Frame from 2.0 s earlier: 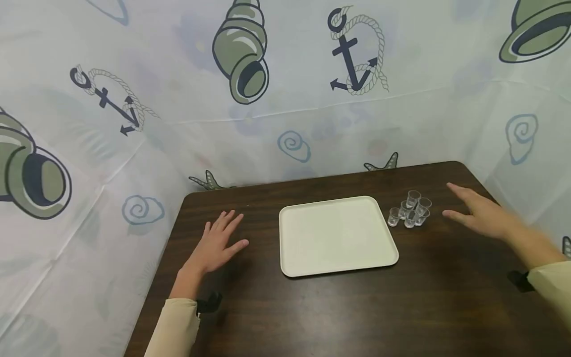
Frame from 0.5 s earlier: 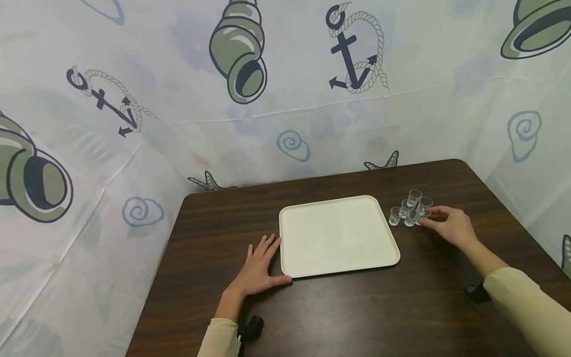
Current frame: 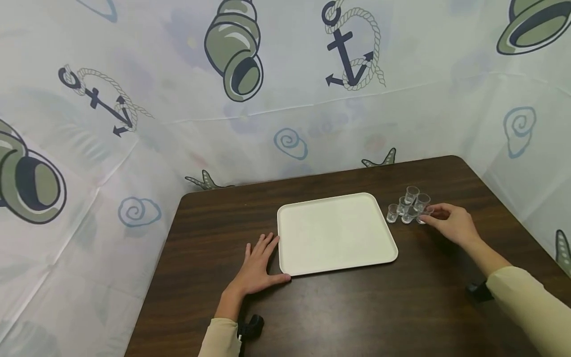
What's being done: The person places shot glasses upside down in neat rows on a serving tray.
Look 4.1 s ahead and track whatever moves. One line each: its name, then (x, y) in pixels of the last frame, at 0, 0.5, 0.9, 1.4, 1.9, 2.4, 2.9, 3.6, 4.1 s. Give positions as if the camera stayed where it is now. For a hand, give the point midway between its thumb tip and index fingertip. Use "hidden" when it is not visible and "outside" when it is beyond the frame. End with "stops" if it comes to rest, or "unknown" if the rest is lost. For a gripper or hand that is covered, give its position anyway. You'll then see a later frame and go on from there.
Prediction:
clear shot glass: (424, 215) (441, 196) (427, 180) (398, 179) (371, 197) hidden hidden hidden hidden
right hand: (417, 214) (434, 196) (420, 180) (389, 179) (363, 198) (358, 206) (357, 209) (353, 208) (348, 203)

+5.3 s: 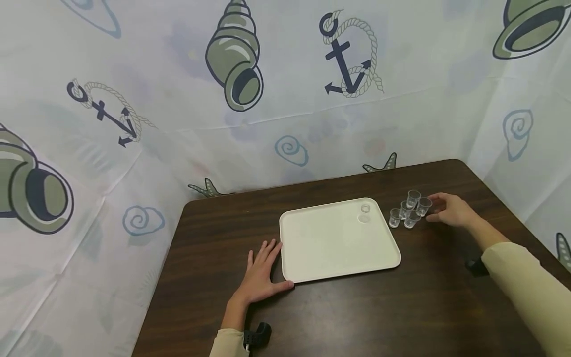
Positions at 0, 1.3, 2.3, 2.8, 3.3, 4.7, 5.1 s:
clear shot glass: (423, 206) (429, 204) (414, 183) (392, 195) (380, 209) hidden hidden
right hand: (419, 207) (419, 203) (404, 184) (382, 197) (374, 209) (367, 228) (365, 227)

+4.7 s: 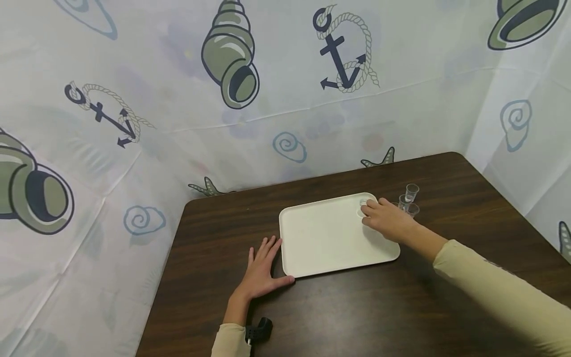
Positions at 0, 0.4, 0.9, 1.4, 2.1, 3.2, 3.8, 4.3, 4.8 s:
right hand: (365, 222) (363, 222) (359, 220) (359, 212) (408, 173) (407, 192) (404, 193) (404, 193) (412, 190)

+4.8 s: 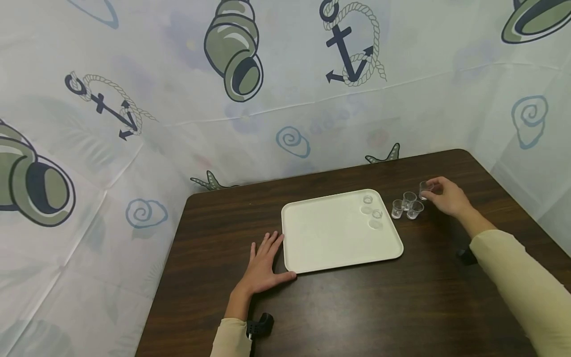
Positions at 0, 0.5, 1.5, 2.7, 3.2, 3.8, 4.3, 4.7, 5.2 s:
clear shot glass: (425, 190) (427, 177) (369, 186) hidden hidden hidden (343, 213) stops
right hand: (416, 187) (417, 175) (357, 188) (340, 213) (337, 214) (335, 214) (330, 209) (350, 184) (397, 174)

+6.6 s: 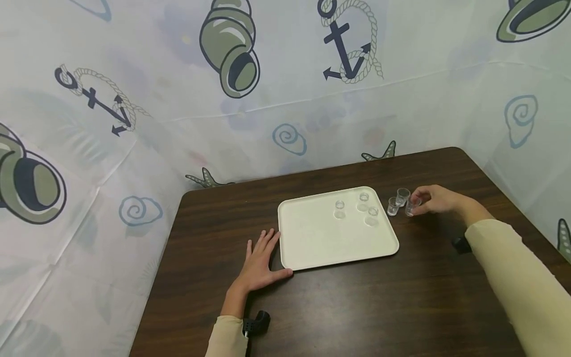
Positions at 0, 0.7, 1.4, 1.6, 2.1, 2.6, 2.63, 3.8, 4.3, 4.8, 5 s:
clear shot glass: (412, 205) (421, 186) (392, 182) (380, 188) (364, 200) hidden hidden hidden hidden (357, 221) (357, 221)
right hand: (402, 207) (411, 190) (384, 185) (372, 189) (357, 201) (350, 216) (350, 216) (348, 221) (348, 220) (348, 217) (351, 205)

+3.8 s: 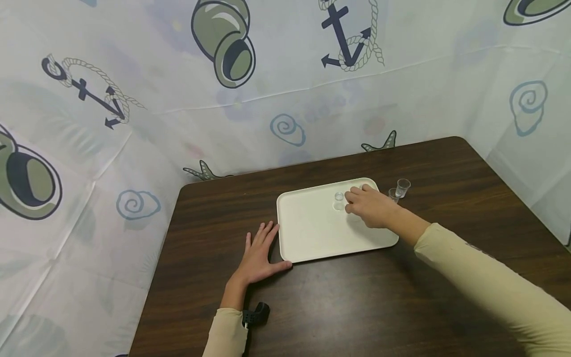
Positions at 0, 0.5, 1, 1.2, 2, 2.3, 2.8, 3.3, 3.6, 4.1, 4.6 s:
right hand: (347, 213) (348, 211) (347, 208) (350, 197) (412, 171) (405, 185) (397, 188) (394, 188) (394, 188) (395, 189) (402, 181)

